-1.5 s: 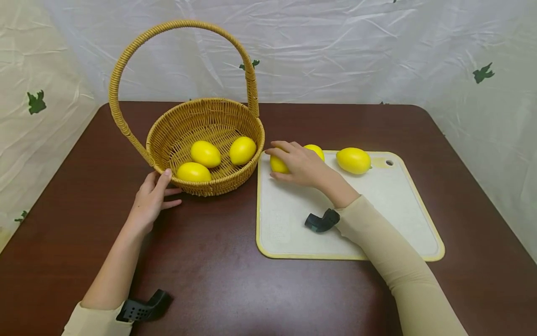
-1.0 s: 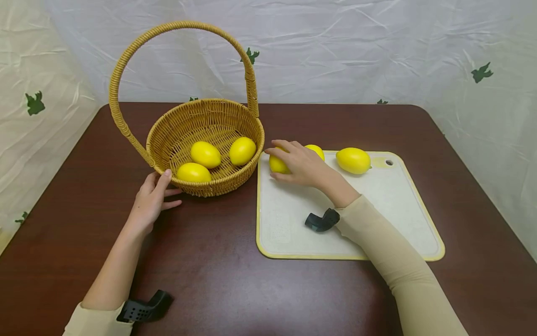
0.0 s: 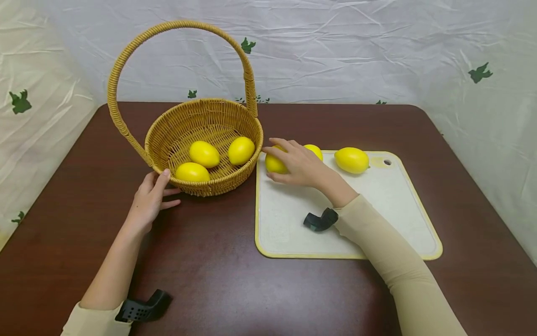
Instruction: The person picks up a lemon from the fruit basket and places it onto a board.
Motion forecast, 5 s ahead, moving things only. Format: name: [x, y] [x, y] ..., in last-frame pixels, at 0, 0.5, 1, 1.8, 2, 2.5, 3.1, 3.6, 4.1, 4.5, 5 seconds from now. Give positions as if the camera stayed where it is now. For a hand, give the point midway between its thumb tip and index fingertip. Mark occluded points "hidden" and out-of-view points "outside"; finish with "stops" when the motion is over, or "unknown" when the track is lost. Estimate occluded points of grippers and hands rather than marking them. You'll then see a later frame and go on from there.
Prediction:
yellow lemon: [204, 154] [204, 154] [204, 154] [204, 154] [204, 154] [204, 154] [204, 154] [204, 154] [204, 154] [205, 155] [213, 159]
right hand: [274, 162] [274, 160] [275, 151] [256, 139] [248, 136] [231, 132] [216, 130] [207, 135] [202, 147] [200, 151] [208, 162]

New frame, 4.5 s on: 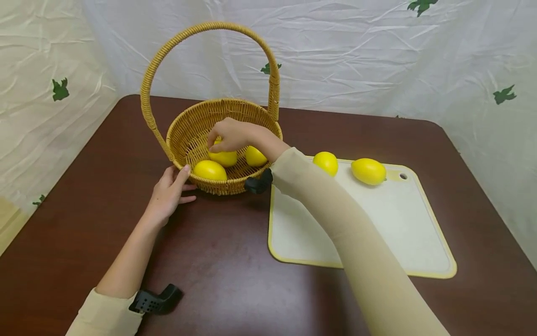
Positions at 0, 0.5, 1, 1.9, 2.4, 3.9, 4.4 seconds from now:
yellow lemon: [223, 154] [231, 159] [237, 162] [240, 160] [240, 158] [256, 148] [284, 155]
right hand: [219, 150] [226, 162] [235, 168] [236, 166] [236, 160] [254, 154] [283, 159]

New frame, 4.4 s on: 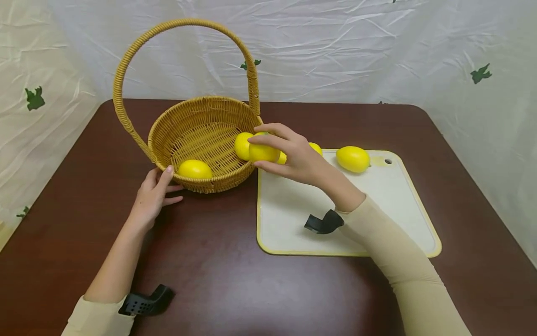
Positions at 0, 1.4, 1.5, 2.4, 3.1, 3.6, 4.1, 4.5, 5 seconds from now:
yellow lemon: [264, 149] [358, 163] [360, 164] [362, 179] [358, 189] [357, 189] stops
right hand: [263, 154] [357, 167] [358, 167] [360, 178] [354, 186] stops

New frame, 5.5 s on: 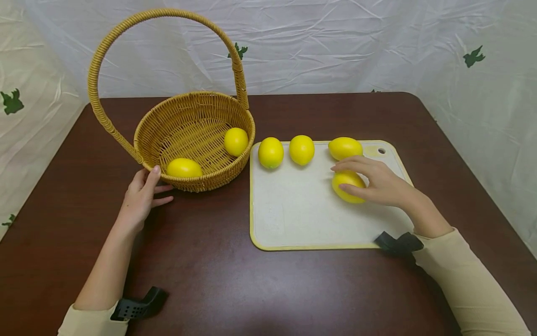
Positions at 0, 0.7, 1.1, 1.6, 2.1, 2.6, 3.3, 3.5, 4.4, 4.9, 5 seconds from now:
right hand: [345, 179] [345, 179] [345, 175] [347, 171] [335, 160] [313, 151] [258, 137] [247, 135] [228, 153] [235, 156] [236, 156]

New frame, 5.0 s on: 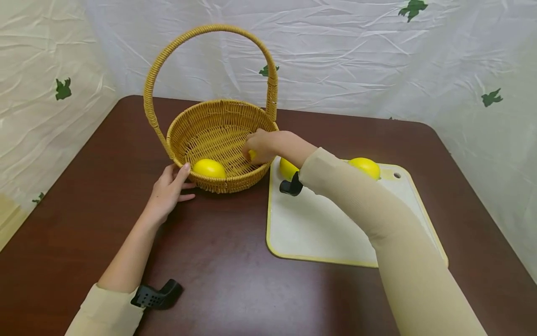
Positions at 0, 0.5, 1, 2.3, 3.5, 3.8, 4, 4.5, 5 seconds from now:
yellow lemon: [258, 153] [257, 154] [256, 154] [242, 144] [247, 125] [251, 124] [252, 127] [261, 136] [269, 146]
right hand: [259, 163] [259, 162] [258, 162] [243, 154] [247, 138] [249, 137] [251, 139] [261, 143] [268, 152]

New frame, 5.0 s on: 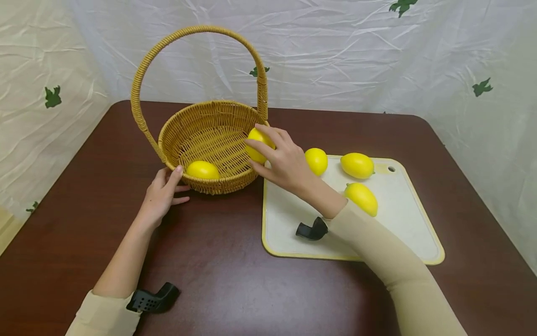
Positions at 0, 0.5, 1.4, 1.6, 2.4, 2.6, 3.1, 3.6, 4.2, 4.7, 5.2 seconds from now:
yellow lemon: [260, 146] [278, 154] [295, 159] [296, 161] [306, 171] [310, 175] [311, 184] [310, 188] [310, 188] [311, 188] [314, 191]
right hand: [259, 152] [275, 160] [294, 165] [295, 166] [305, 175] [308, 180] [310, 187] [309, 191] stops

